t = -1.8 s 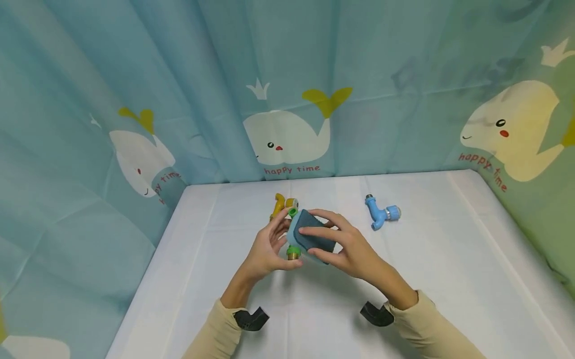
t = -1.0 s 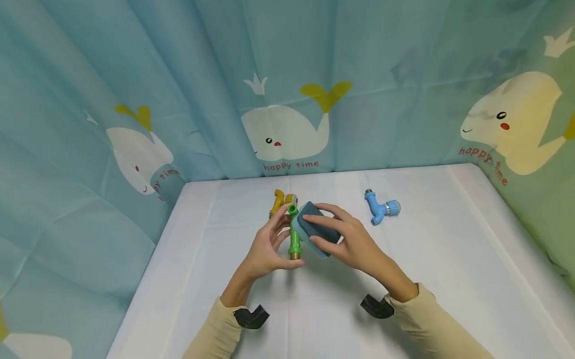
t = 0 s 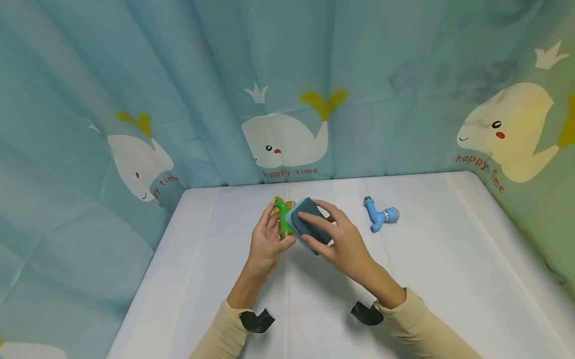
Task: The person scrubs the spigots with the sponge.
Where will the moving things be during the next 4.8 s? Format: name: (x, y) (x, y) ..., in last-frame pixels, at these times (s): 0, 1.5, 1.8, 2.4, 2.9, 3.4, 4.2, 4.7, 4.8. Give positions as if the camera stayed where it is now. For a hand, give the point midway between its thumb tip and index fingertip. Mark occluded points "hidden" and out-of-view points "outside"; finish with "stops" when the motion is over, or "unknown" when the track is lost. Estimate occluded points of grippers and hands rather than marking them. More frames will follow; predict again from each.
blue sponge: (310, 224) (313, 209) (313, 208) (312, 210) (314, 208) (325, 216) (315, 212) stops
green spigot: (285, 219) (284, 206) (284, 205) (283, 207) (284, 205) (296, 226) (289, 211) stops
left hand: (285, 216) (277, 207) (276, 205) (274, 204) (276, 204) (292, 224) (276, 205) stops
right hand: (305, 225) (317, 204) (317, 202) (312, 204) (319, 201) (318, 216) (315, 212) (313, 208) (307, 210)

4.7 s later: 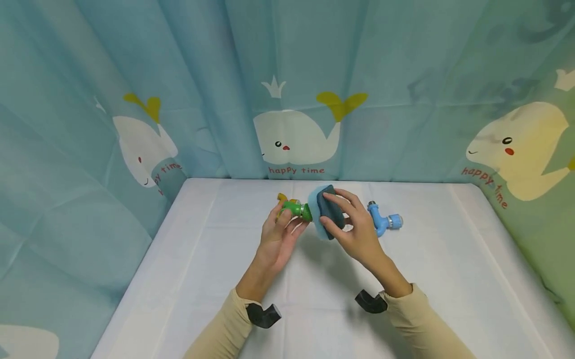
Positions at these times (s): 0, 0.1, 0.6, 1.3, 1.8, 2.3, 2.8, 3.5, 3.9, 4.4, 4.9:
blue sponge: (325, 211) (325, 213) (316, 217) (325, 217) (319, 221) (325, 225) (341, 229) (406, 233) (406, 238) (405, 240) (402, 243)
green spigot: (296, 209) (295, 209) (284, 212) (292, 216) (283, 214) (295, 228) (305, 227) (334, 214) (341, 214) (339, 206) (339, 206)
left hand: (291, 203) (288, 203) (288, 209) (296, 213) (291, 214) (304, 224) (308, 224) (343, 217) (351, 216) (315, 195) (290, 204)
right hand: (324, 210) (318, 211) (309, 215) (320, 220) (315, 226) (322, 223) (340, 226) (406, 228) (408, 233) (406, 235) (403, 236)

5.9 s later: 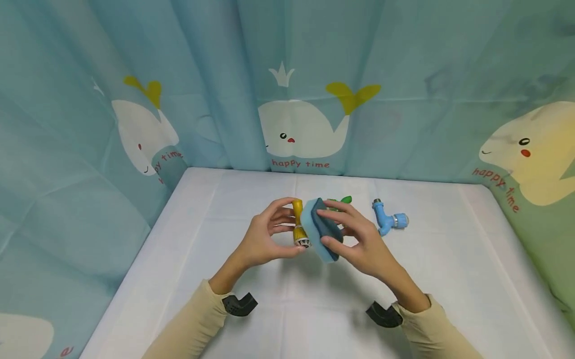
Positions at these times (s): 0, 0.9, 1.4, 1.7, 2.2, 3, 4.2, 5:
left hand: (300, 224) (298, 232) (292, 227) (290, 223) (287, 225) (288, 229) (293, 229) (288, 223)
right hand: (324, 227) (316, 222) (317, 226) (315, 229) (314, 231) (316, 227) (311, 236) (313, 232)

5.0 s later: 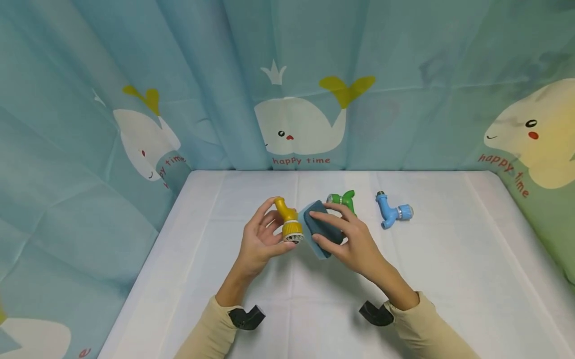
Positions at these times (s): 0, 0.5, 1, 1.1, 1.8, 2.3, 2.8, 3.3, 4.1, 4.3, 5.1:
yellow spigot: (290, 219) (290, 221) (294, 232) (294, 232) (289, 228) (281, 217) (283, 220) (283, 225) (286, 224) stops
left hand: (286, 220) (286, 222) (289, 233) (290, 234) (285, 230) (275, 218) (279, 215) (277, 211) (281, 220) (280, 218) (286, 221)

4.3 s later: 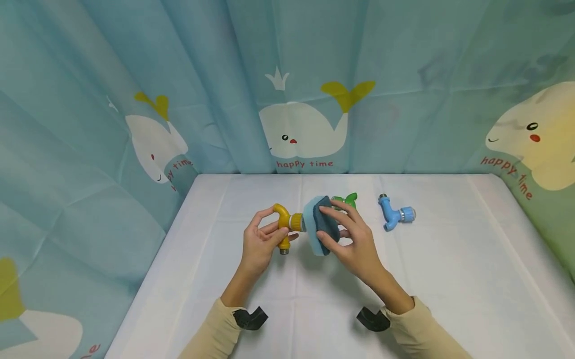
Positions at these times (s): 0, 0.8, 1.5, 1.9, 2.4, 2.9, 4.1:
blue sponge: (321, 225) (319, 221) (321, 229) (327, 224) (315, 216) (316, 212) (331, 219)
left hand: (283, 218) (289, 221) (293, 226) (286, 224) (280, 212) (278, 209) (280, 214)
right hand: (318, 224) (313, 219) (312, 221) (316, 219) (313, 212) (311, 211) (328, 217)

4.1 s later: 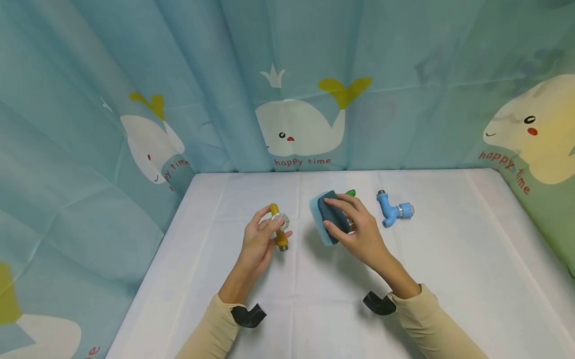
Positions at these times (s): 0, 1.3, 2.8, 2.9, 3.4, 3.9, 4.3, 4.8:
blue sponge: (329, 216) (315, 216) (310, 219) (311, 218) (317, 216) (310, 219) stops
yellow spigot: (279, 224) (284, 215) (281, 211) (285, 212) (283, 210) (283, 208) (280, 207) (278, 204)
left hand: (278, 212) (281, 218) (277, 211) (279, 211) (278, 209) (277, 207) (268, 202) (264, 201)
right hand: (326, 214) (307, 217) (301, 211) (302, 210) (306, 207) (301, 212) (316, 205) (319, 204)

